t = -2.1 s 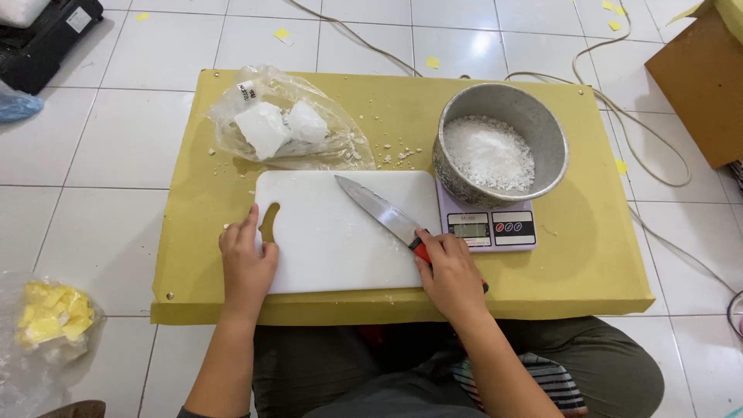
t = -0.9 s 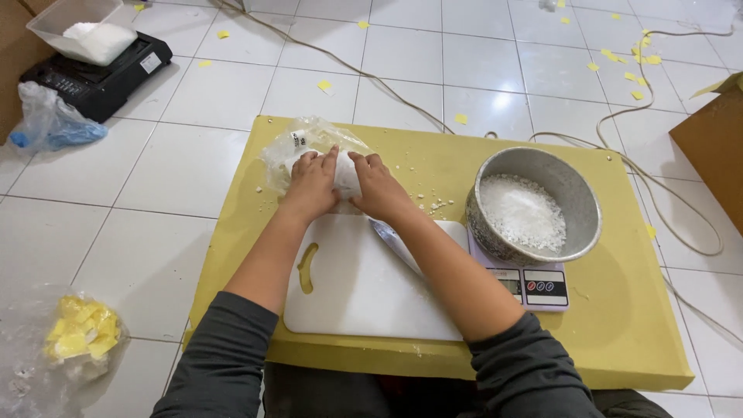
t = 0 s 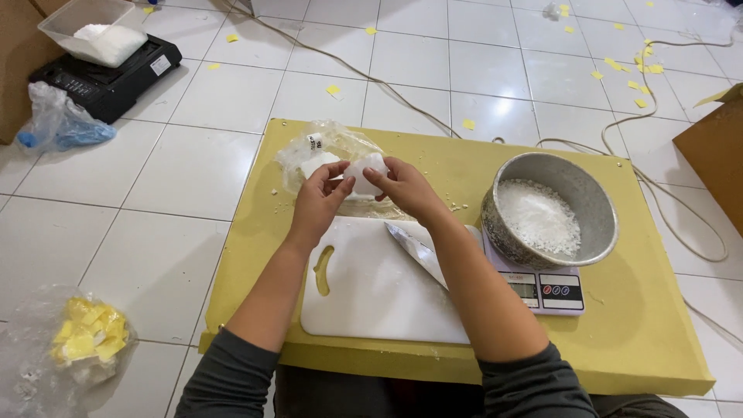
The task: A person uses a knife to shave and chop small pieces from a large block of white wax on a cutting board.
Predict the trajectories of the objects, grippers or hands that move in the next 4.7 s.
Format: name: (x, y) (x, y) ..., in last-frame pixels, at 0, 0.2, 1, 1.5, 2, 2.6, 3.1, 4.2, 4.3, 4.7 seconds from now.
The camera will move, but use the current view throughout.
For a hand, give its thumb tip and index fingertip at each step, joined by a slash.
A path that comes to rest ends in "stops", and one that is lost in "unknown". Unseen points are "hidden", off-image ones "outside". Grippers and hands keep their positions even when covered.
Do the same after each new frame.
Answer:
kitchen knife with red and black handle: (437, 269) (437, 269) (453, 282) (452, 278) (444, 276) (428, 274) (425, 276) (430, 286) stops
rounded translucent white wax chunk: (367, 174) (376, 206) (369, 260) (378, 266) (385, 274) stops
left hand: (353, 180)/(348, 164) (358, 209)/(358, 200) (379, 268)/(368, 237) (383, 276)/(373, 247) (387, 282)/(386, 255) (389, 285)/(390, 262) stops
right hand: (364, 171)/(369, 170) (374, 201)/(381, 208) (460, 303)/(462, 274) (465, 307)/(461, 279) (448, 298)/(448, 288) (436, 291)/(447, 295) (431, 294)/(445, 301) (439, 315)/(445, 314) stops

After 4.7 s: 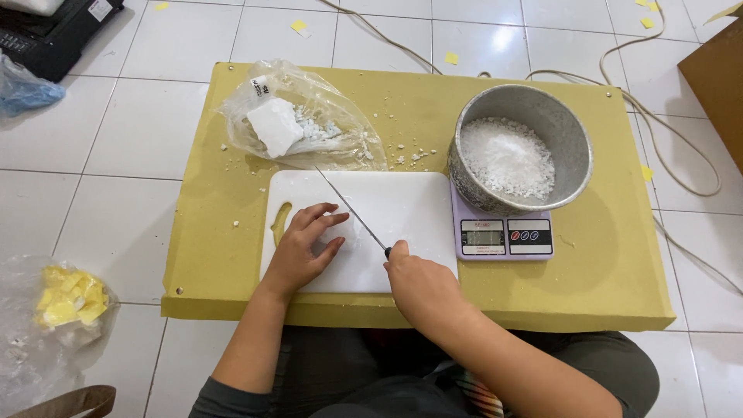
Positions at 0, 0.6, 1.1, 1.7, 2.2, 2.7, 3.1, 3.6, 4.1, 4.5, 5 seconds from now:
kitchen knife with red and black handle: (376, 239) (372, 232) (366, 223) (361, 219) (360, 224) (384, 223) (380, 233) (376, 230) (366, 219) (359, 216) (358, 215)
right hand: (392, 267)/(405, 264) (385, 254)/(400, 255) (381, 244)/(393, 248) (372, 237)/(386, 240) (364, 242)/(381, 246) (397, 246)/(410, 248) (392, 254)/(407, 260) (386, 247)/(405, 256) (375, 236)/(393, 242) (368, 231)/(384, 235) (366, 228)/(383, 231)

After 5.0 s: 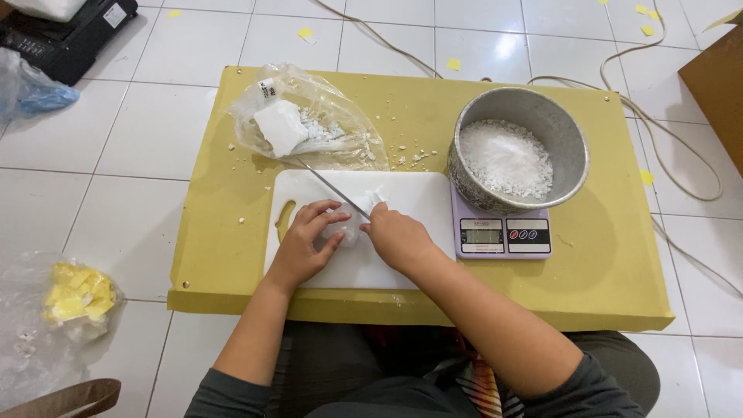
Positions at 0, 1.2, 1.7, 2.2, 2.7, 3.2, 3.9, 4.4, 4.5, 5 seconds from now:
kitchen knife with red and black handle: (361, 211) (379, 234) (370, 226) (365, 222) (361, 219) (360, 218) (370, 222) (369, 221) (365, 219) (360, 215)
right hand: (370, 224)/(386, 228) (391, 257)/(406, 263) (377, 247)/(393, 251) (372, 237)/(386, 240) (375, 236)/(384, 229) (376, 235)/(383, 229) (387, 247)/(400, 250) (381, 238)/(399, 244) (377, 237)/(394, 244) (369, 230)/(384, 234)

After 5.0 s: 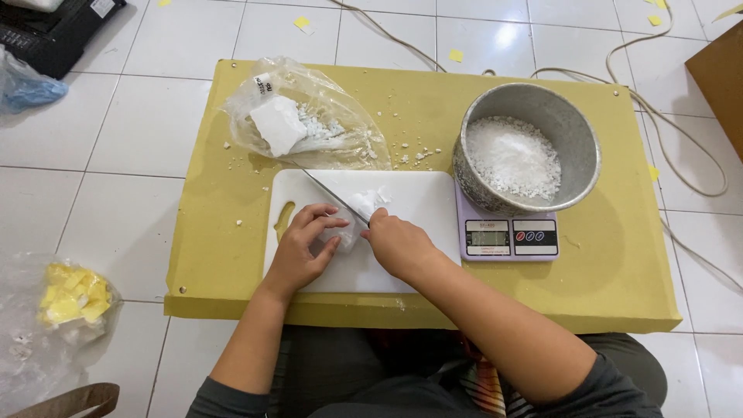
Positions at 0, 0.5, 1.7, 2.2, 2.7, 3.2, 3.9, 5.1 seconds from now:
kitchen knife with red and black handle: (361, 217) (362, 223) (374, 230) (372, 232) (372, 232) (371, 236) (373, 231) (367, 235)
left hand: (341, 240)/(347, 224) (341, 240)/(348, 223) (345, 240)/(347, 223) (343, 238)/(332, 192) (342, 237)/(346, 197) (343, 240)/(348, 203) (359, 247)/(345, 192) (360, 246)/(343, 200)
right hand: (371, 233)/(386, 236) (371, 237)/(386, 238) (389, 254)/(404, 260) (385, 252)/(400, 259) (384, 250)/(398, 256) (381, 255)/(394, 256) (385, 250)/(401, 261) (381, 252)/(394, 255)

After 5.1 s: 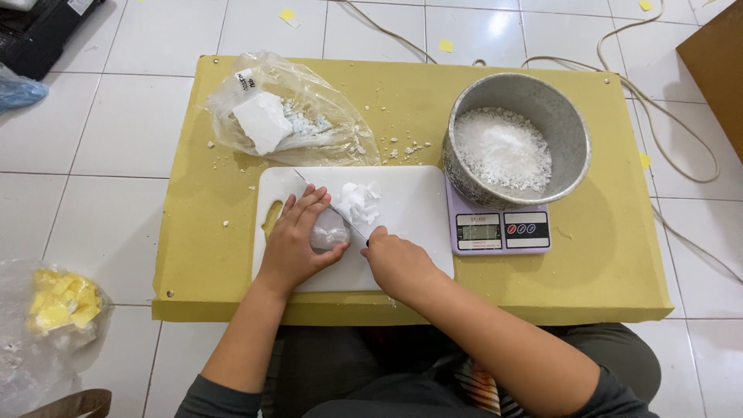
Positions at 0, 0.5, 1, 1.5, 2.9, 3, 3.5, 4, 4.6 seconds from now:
kitchen knife with red and black handle: (358, 233) (362, 229) (367, 220) (368, 227) (365, 224) (365, 224) (364, 225) (365, 224) (365, 230)
left hand: (350, 245)/(331, 198) (348, 243)/(334, 196) (343, 246)/(336, 214) (341, 245)/(335, 218) (348, 242)/(330, 195) (347, 242)/(329, 195) (346, 242)/(328, 196) (337, 246)/(333, 213) (339, 243)/(331, 220)
right hand: (372, 250)/(385, 253) (373, 245)/(388, 249) (384, 243)/(397, 247) (386, 249)/(400, 253) (380, 237)/(399, 242) (377, 239)/(397, 241) (375, 240)/(393, 240) (376, 240)/(394, 245) (385, 253)/(400, 254)

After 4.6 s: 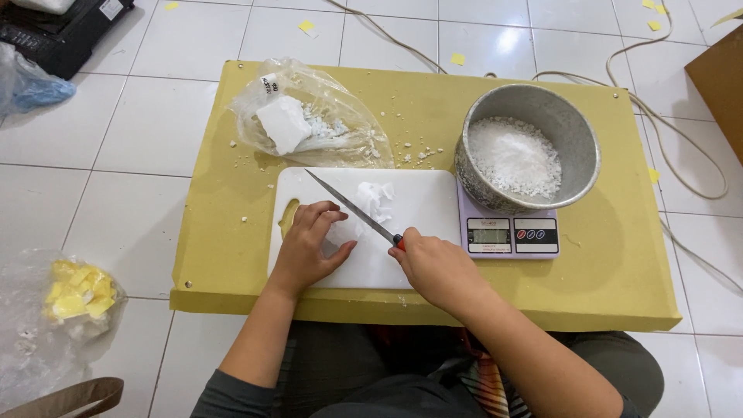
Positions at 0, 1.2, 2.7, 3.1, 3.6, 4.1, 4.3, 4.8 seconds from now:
left hand: (353, 242)/(347, 219) (358, 240)/(344, 195) (354, 241)/(345, 221) (357, 240)/(348, 200) (358, 238)/(346, 199) stops
right hand: (398, 251)/(413, 254) (390, 243)/(406, 250) (394, 256)/(409, 258) (392, 258)/(406, 261) (388, 251)/(403, 257) (385, 245)/(401, 251) (384, 245)/(398, 250) (380, 243)/(395, 247)

